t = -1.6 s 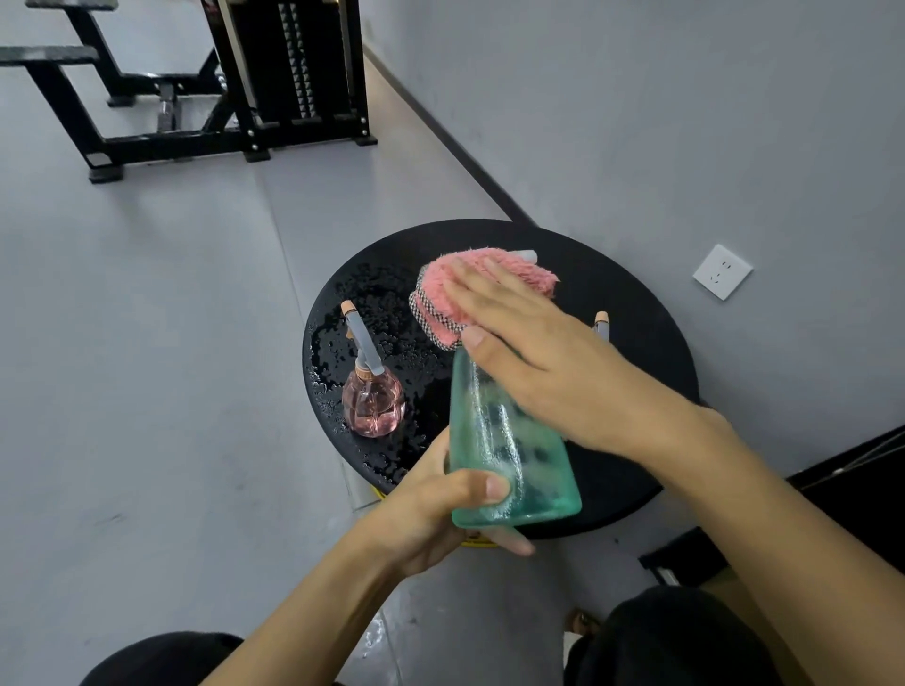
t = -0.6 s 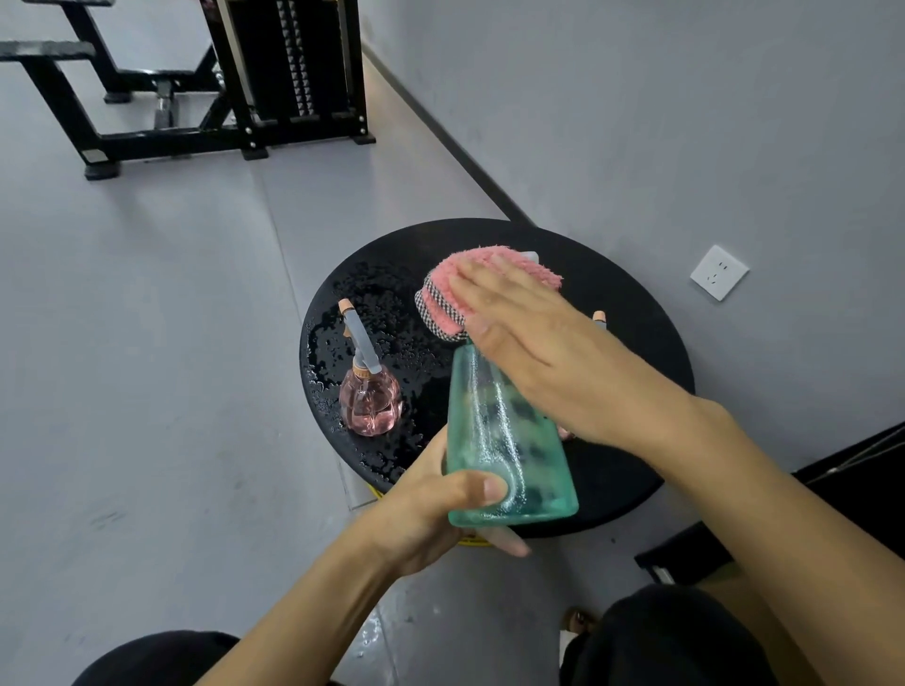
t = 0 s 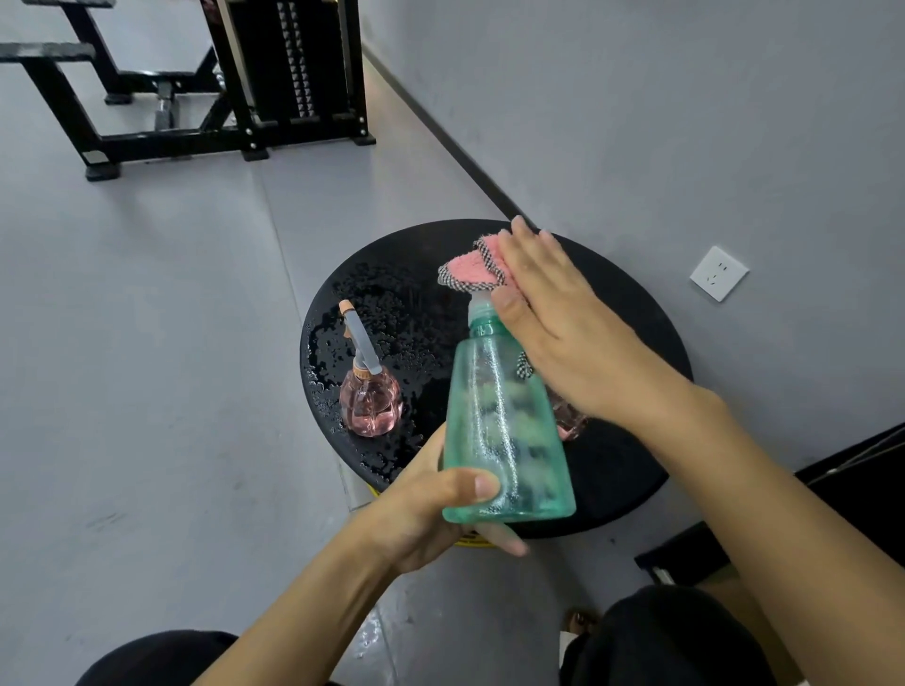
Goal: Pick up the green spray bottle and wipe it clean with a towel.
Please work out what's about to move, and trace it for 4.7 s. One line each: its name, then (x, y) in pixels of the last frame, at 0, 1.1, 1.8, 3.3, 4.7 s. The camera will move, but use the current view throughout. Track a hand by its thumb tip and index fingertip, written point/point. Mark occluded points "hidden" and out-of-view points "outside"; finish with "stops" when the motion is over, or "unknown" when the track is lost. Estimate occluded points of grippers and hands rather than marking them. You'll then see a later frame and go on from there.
green spray bottle: (501, 403) (491, 397) (510, 413) (487, 399) (440, 383)
pink towel with checkered trim: (481, 269) (451, 281) (467, 302) (472, 331) (466, 382)
left hand: (512, 493)/(532, 419) (505, 475)/(527, 416) (513, 505)/(537, 426) (505, 476)/(513, 384) (455, 376)/(510, 376)
right hand: (496, 284)/(501, 225) (468, 315)/(448, 254) (469, 301)/(460, 244) (494, 352)/(465, 292) (460, 430)/(469, 339)

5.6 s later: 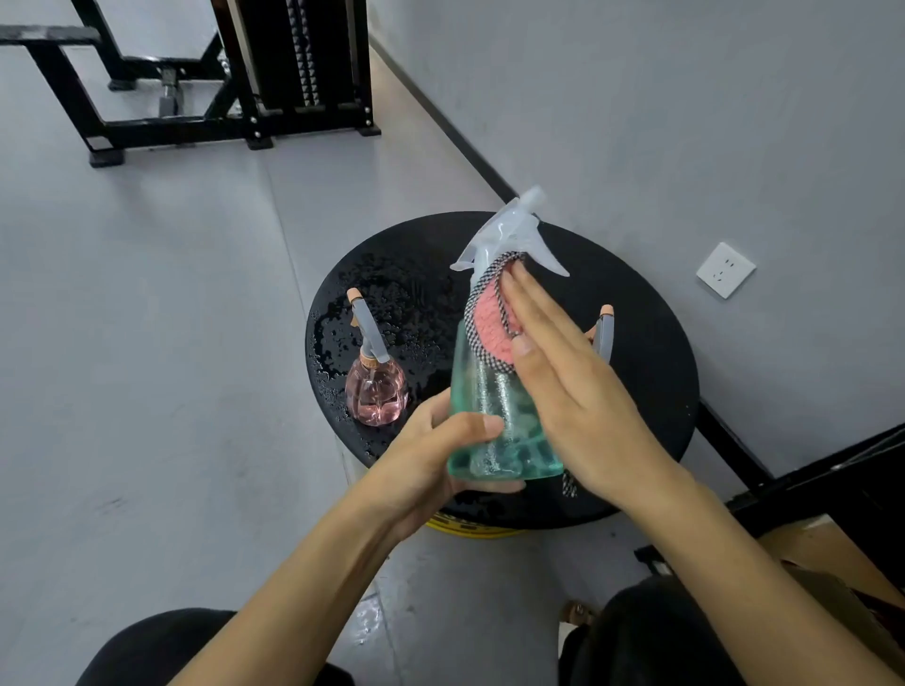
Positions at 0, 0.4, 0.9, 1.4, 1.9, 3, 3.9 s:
green spray bottle: (495, 382) (500, 389) (496, 382) (483, 391) (478, 393) (479, 391) (466, 396)
pink towel with checkered trim: (493, 321) (492, 325) (494, 320) (483, 334) (481, 334) (491, 342) (476, 333)
left hand: (502, 438)/(524, 402) (505, 450)/(521, 385) (500, 432)/(529, 395) (491, 436)/(522, 392) (487, 440)/(526, 395) (506, 421)/(527, 376) (510, 473)/(521, 399)
right hand: (513, 332)/(500, 270) (510, 334)/(495, 271) (512, 348)/(505, 275) (502, 358)/(488, 288) (502, 365)/(491, 291) (514, 365)/(496, 302) (498, 371)/(480, 289)

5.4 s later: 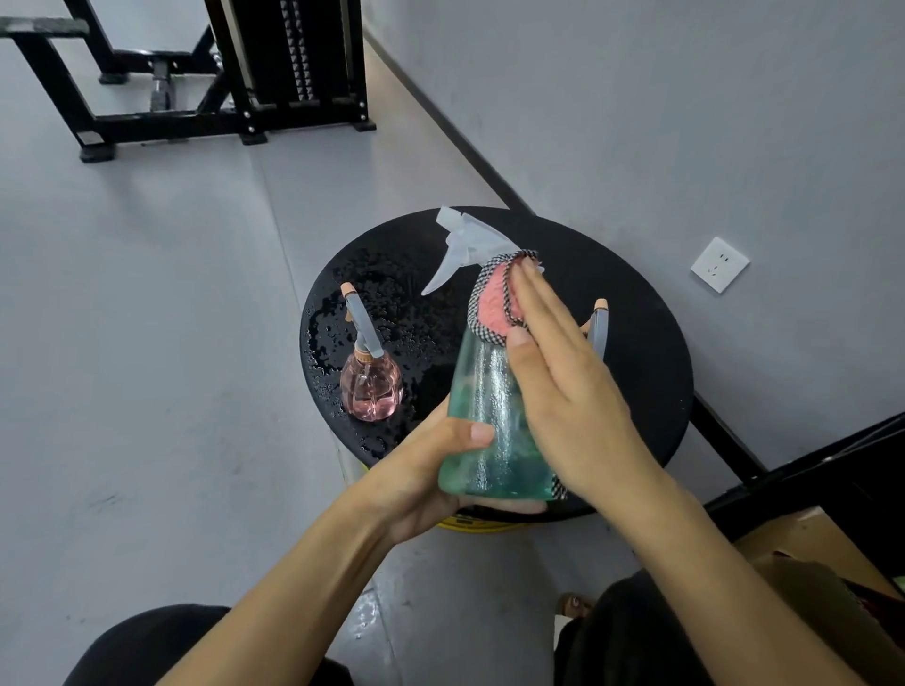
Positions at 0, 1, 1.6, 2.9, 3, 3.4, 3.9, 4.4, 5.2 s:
green spray bottle: (491, 382) (505, 385) (501, 383) (497, 408) (506, 405) (500, 420) (509, 404) (513, 401) (506, 403)
pink towel with checkered trim: (496, 300) (510, 290) (485, 251) (462, 268) (463, 268) (461, 273) (480, 282) (484, 276) (469, 275)
left hand: (506, 450)/(531, 388) (515, 450)/(545, 400) (519, 463)/(539, 402) (520, 473)/(541, 413) (527, 473)/(543, 416) (530, 478)/(547, 424) (542, 475)/(553, 412) (541, 471)/(551, 407) (533, 479)/(546, 408)
right hand: (511, 318)/(515, 256) (528, 324)/(514, 275) (497, 268)/(504, 204) (467, 324)/(434, 273) (473, 318)/(438, 270) (456, 330)/(440, 256) (482, 306)/(484, 243) (488, 294)/(497, 228) (474, 307)/(469, 241)

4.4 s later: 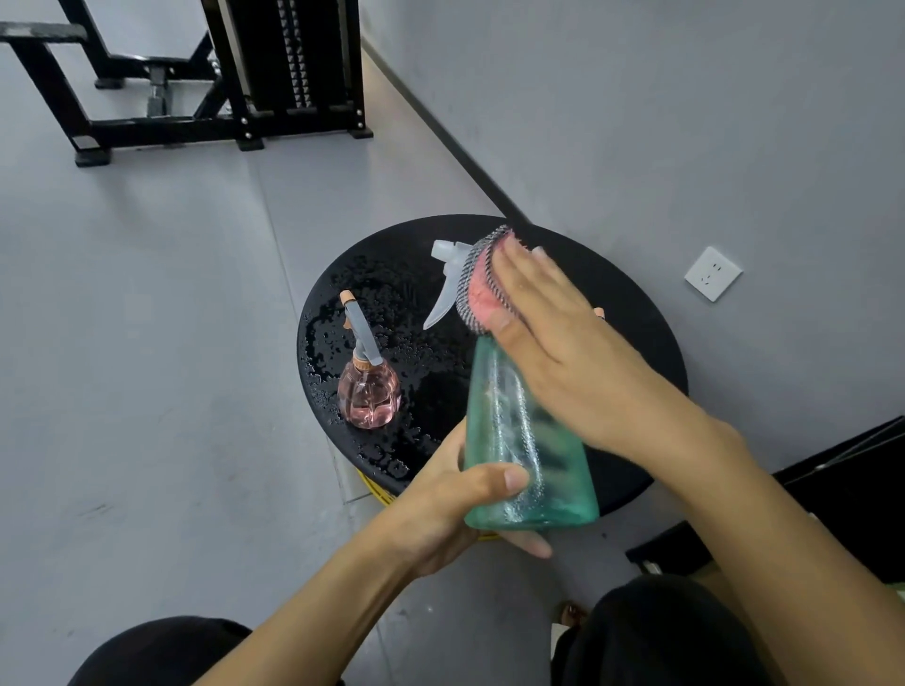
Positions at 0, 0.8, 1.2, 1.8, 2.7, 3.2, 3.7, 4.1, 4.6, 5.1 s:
green spray bottle: (515, 410) (507, 412) (508, 409) (491, 427) (491, 414) (498, 419) (496, 419) (490, 414) (505, 404) (497, 418)
pink towel with checkered trim: (485, 286) (470, 285) (458, 278) (464, 288) (465, 288) (465, 271) (465, 266) (474, 289) (489, 286) (490, 296)
left hand: (544, 481)/(551, 416) (535, 488)/(545, 417) (542, 481)/(544, 412) (524, 480)/(541, 419) (531, 487)/(537, 410) (531, 488)/(538, 412) (532, 478)/(540, 411) (532, 476)/(535, 400) (555, 492)/(541, 404) (548, 495)/(539, 407)
right hand: (490, 305)/(498, 239) (476, 317)/(471, 251) (463, 300)/(454, 240) (457, 347)/(423, 285) (457, 320)/(462, 244) (456, 319)/(439, 250) (447, 313)/(435, 256) (458, 312)/(478, 236) (483, 291)/(500, 230) (474, 326)/(490, 235)

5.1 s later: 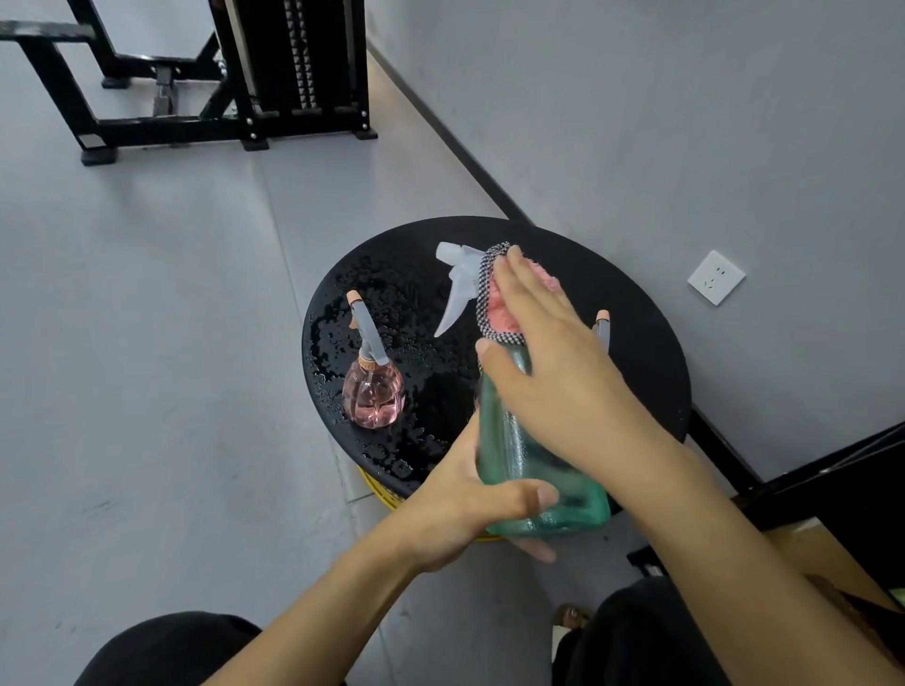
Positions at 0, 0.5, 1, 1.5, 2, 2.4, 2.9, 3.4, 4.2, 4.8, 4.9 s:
green spray bottle: (505, 419) (505, 392) (494, 400) (510, 395) (506, 386) (473, 373) (480, 376) (467, 374) (482, 389) (490, 374) (497, 368)
pink towel with checkered trim: (499, 297) (494, 298) (523, 309) (523, 301) (506, 298) (498, 348) (505, 364) (493, 368) (508, 315) (510, 394) (548, 442)
left hand: (557, 496)/(546, 408) (528, 469)/(533, 394) (523, 457)/(544, 407) (492, 431)/(541, 380) (502, 457)/(533, 410) (491, 417)/(531, 371) (506, 416)/(541, 394) (472, 404)/(525, 393) (477, 417)/(528, 414) (486, 384)/(519, 376) (511, 404)/(507, 382)
right hand: (483, 327)/(500, 237) (522, 330)/(472, 309) (499, 365)/(476, 291) (518, 339)/(479, 278) (512, 317)/(496, 256) (507, 387)/(490, 306) (508, 408)/(491, 321) (491, 425)/(477, 328) (482, 352)/(502, 259) (533, 424)/(500, 384) (556, 391)/(522, 362)

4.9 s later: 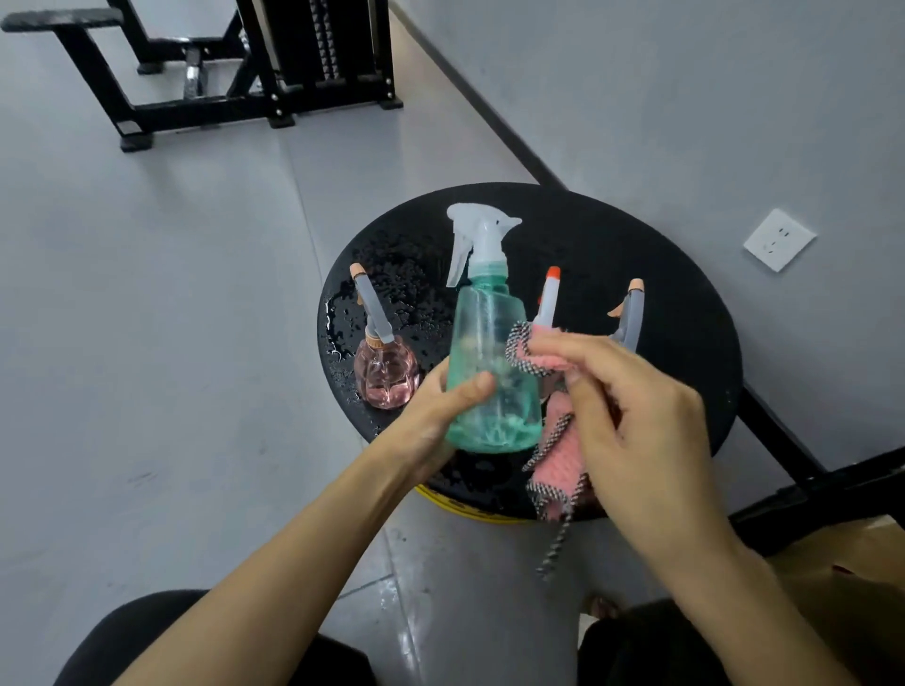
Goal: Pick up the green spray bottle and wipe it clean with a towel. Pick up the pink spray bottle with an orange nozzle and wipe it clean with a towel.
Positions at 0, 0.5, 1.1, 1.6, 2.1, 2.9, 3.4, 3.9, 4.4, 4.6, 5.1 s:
green spray bottle: (489, 347) (479, 359) (459, 359) (483, 356) stops
pink towel with checkered trim: (557, 431) (562, 399) (557, 404) (532, 431) (531, 394) (569, 434) (534, 423) (535, 425) (546, 440) (568, 422) (577, 413)
left hand: (515, 387)/(520, 361) (485, 404)/(478, 361) (473, 401)/(446, 345) (517, 360)/(522, 355) (520, 346)/(514, 358) (547, 450)/(547, 437) (513, 367)/(517, 352) (485, 353)/(466, 299) (518, 414)/(527, 403) (521, 392)/(524, 398) (518, 343)/(546, 370)
right hand: (569, 372)/(527, 338) (575, 357)/(545, 336) (572, 354)/(548, 332) (523, 381)/(525, 358) (572, 351)/(561, 338) (589, 336)/(582, 356) (577, 417)/(545, 367) (586, 402)/(612, 304) (569, 432)/(574, 412) (600, 417)/(590, 401) (644, 332)/(589, 363)

